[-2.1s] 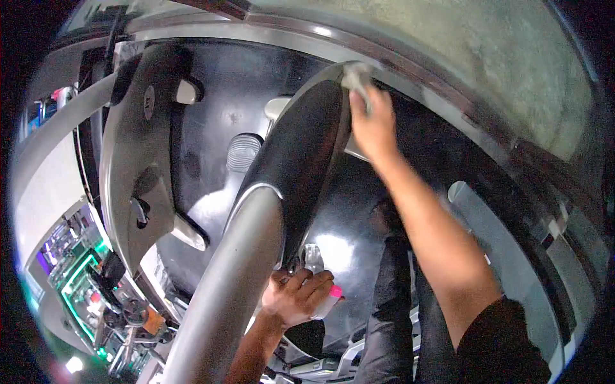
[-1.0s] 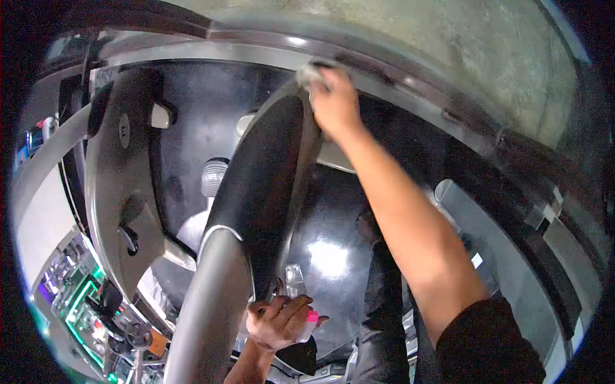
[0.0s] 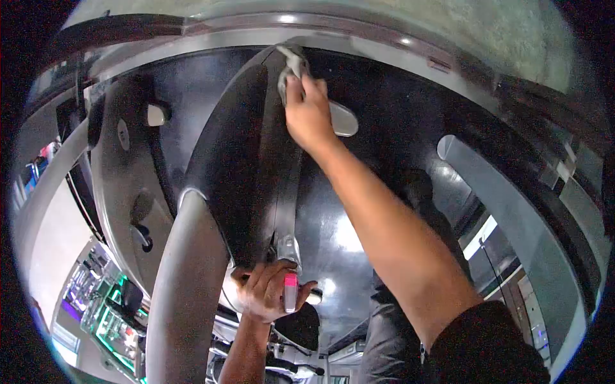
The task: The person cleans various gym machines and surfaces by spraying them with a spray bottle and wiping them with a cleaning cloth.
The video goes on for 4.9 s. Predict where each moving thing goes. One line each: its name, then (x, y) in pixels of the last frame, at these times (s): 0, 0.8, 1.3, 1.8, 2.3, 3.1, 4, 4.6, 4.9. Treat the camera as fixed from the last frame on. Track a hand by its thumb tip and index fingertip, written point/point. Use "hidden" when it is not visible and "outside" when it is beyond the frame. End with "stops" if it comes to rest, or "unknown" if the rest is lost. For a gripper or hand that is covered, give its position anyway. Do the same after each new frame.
clear spray bottle with pink nozzle: (289, 272) (289, 268) (293, 272) (325, 342) (324, 375) (311, 366) (236, 354) (268, 350) (272, 349)
grey cleaning cloth: (292, 67) (318, 66) (302, 196) (389, 248) (364, 292) (350, 320) (316, 300) (288, 295) (295, 286)
left hand: (313, 279)/(291, 271) (312, 280)/(289, 276) (307, 282)/(278, 268) (331, 350)/(294, 348) (333, 379)/(307, 374) (312, 366)/(296, 366) (232, 379)/(220, 363) (243, 364)/(250, 348) (255, 358)/(257, 338)
right hand: (286, 86)/(293, 81) (305, 84)/(304, 81) (294, 227)/(289, 217) (384, 249)/(379, 250) (362, 307)/(361, 282) (347, 328)/(349, 314) (313, 306)/(317, 291) (284, 307)/(279, 302) (295, 290)/(295, 281)

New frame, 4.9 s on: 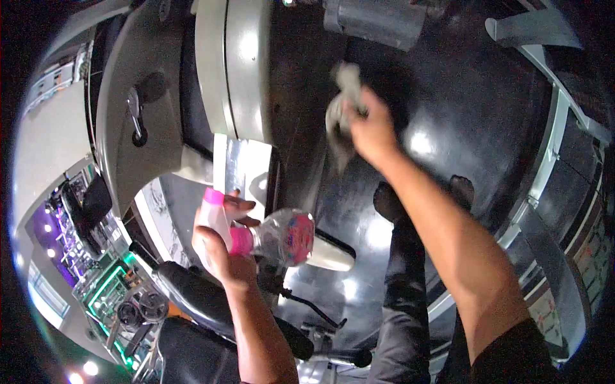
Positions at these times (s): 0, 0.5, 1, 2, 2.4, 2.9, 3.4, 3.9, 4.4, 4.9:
clear spray bottle with pink nozzle: (255, 238) (232, 233) (222, 235) (228, 241) (201, 256) (152, 268) (128, 268) (120, 269) (105, 268) (119, 268)
grey cleaning cloth: (343, 108) (319, 149) (333, 47) (342, 90) (289, 199) (198, 90) outside (197, 141) outside outside
left hand: (190, 234)/(228, 199) (247, 230)/(212, 214) (241, 228)/(208, 213) (239, 236)/(205, 210) (182, 244)/(165, 229) (123, 265)/(113, 249) (116, 256)/(120, 245) (113, 259)/(117, 247) (96, 264)/(103, 245) (111, 259)/(115, 250)
right hand: (344, 109)/(344, 99) (311, 182)/(305, 165) (333, 57)/(335, 43) (333, 122)/(336, 103) (289, 223)/(281, 194) (223, 110)/(205, 106) outside (212, 145)/(200, 146) outside outside

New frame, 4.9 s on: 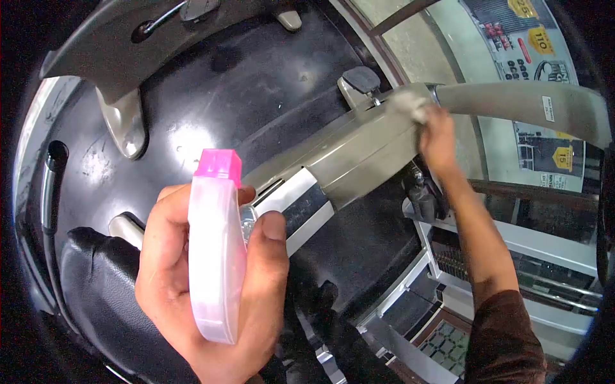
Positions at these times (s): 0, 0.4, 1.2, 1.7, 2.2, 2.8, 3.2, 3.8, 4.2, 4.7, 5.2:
clear spray bottle with pink nozzle: (221, 240) (236, 240) (85, 262) (86, 246) (92, 246) (91, 241) (105, 254) (112, 256) (116, 258) (118, 255) (108, 258)
grey cleaning cloth: (410, 106) (426, 119) (316, 144) (325, 122) (347, 111) (299, 121) (224, 196) (260, 268) (261, 213) (290, 184) (353, 150)
left hand: (273, 218)/(232, 192) (282, 218)/(246, 193) (75, 227)/(67, 205) (83, 226)/(81, 208) (102, 225)/(84, 216) (95, 219)/(81, 206) (81, 219)/(79, 200) (91, 209)/(84, 184) (93, 207)/(86, 183) (95, 203)/(87, 182) (85, 206)/(77, 182)
right hand: (425, 128)/(424, 112) (411, 138)/(415, 128) (312, 155)/(302, 147) (346, 120)/(340, 116) (305, 133)/(308, 135) (289, 151)/(294, 150) (247, 187)/(247, 185) (288, 286)/(271, 274) (265, 230)/(250, 213) (276, 216)/(276, 193) (370, 150)/(373, 129)

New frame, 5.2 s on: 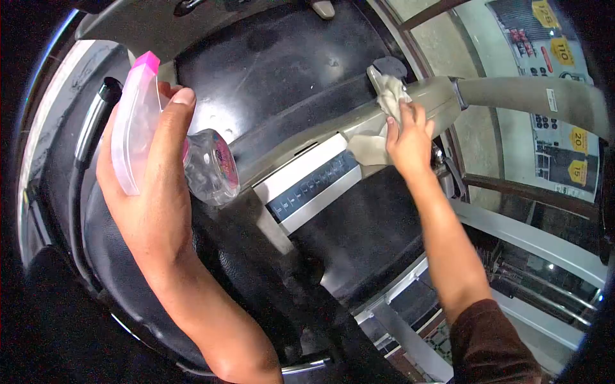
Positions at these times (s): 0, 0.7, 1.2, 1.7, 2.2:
clear spray bottle with pink nozzle: (178, 149) (195, 144) stops
grey cleaning cloth: (382, 120) (388, 119) (409, 111) (371, 159) (357, 151)
left hand: (182, 92)/(165, 84) (201, 92)/(181, 84) (206, 94)/(187, 85) (200, 92)/(186, 85) (201, 92)/(188, 85)
right hand: (397, 121)/(400, 104) (397, 130)/(398, 110) (421, 124)/(430, 108) (391, 164)/(394, 153) (378, 166)/(380, 154)

